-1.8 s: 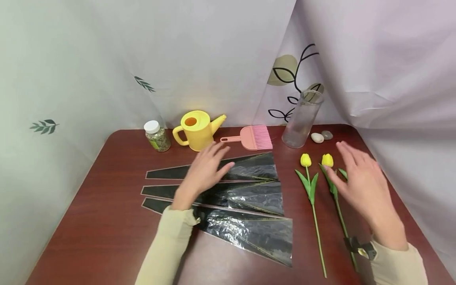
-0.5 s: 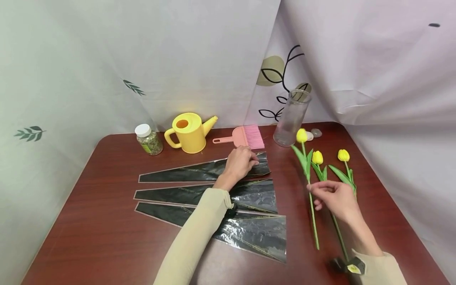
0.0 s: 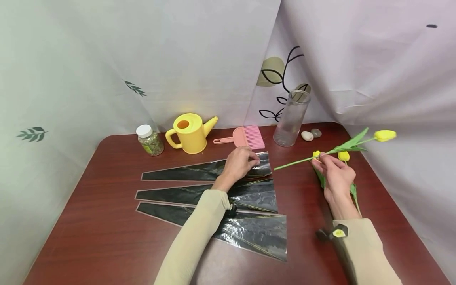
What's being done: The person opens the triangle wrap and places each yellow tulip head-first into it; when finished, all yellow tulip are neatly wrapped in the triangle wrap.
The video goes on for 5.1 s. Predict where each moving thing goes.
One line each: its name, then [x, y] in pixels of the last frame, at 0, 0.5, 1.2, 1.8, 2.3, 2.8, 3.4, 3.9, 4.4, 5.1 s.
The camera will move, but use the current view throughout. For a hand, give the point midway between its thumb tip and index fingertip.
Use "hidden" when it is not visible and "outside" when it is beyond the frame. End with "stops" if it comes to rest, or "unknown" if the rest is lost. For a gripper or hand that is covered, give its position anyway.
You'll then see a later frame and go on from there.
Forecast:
yellow tulip: [331, 152] [295, 155] [269, 165] [266, 166] [266, 165] [250, 165] [242, 164] [242, 163] [242, 164] [226, 164]
right hand: [321, 154] [288, 155] [260, 168] [292, 165] [292, 165] [277, 164] [264, 163] [283, 160] [280, 163] [268, 163]

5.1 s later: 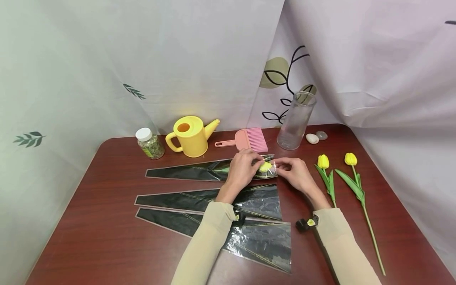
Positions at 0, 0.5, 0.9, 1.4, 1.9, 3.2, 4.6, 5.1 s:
yellow tulip: [333, 199] [333, 199] [333, 199] [333, 199] [333, 199] [340, 182] hidden [281, 190]
left hand: [262, 161] [261, 160] [261, 162] [262, 201] [262, 200] [260, 193] stops
right hand: [271, 167] [277, 160] [289, 156] [336, 201] [337, 207] [333, 182] unknown

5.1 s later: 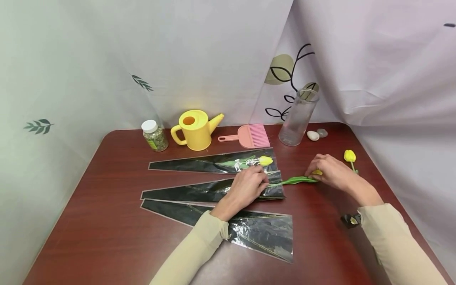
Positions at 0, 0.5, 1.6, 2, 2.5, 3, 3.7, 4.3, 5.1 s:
yellow tulip: [283, 184] [283, 185] [256, 189] [255, 189] [255, 190] [240, 190] stops
left hand: [266, 185] [266, 186] [270, 185] [270, 185] [270, 185] [271, 185] [271, 186] [278, 195] [277, 237]
right hand: [307, 177] [308, 182] [284, 189] [298, 183] [299, 187] [288, 189] [293, 188] [362, 192] [366, 208]

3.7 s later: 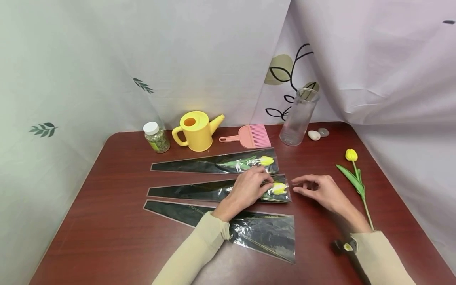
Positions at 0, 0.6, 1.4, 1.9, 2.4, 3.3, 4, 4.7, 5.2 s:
yellow tulip: [363, 197] [363, 197] [364, 198] [364, 198] [363, 192] [375, 209] [335, 216] [300, 218] [299, 219]
left hand: [272, 186] [278, 195] [278, 237] [277, 237] [277, 228] [278, 223] stops
right hand: [294, 188] [363, 192] [368, 207] [368, 206] [364, 201] [365, 214] [327, 219] [295, 224] [322, 214]

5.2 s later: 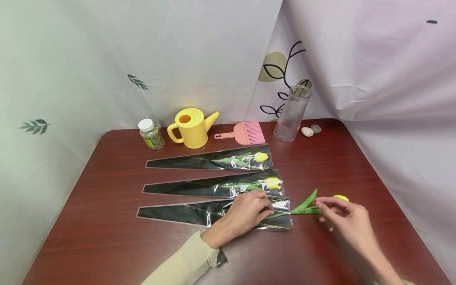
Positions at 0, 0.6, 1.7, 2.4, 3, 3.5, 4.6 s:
yellow tulip: [292, 212] [292, 212] [291, 211] [274, 216] [263, 218] stops
right hand: [314, 207] [324, 210] [322, 210] [302, 219] [289, 224] [296, 221] [313, 224]

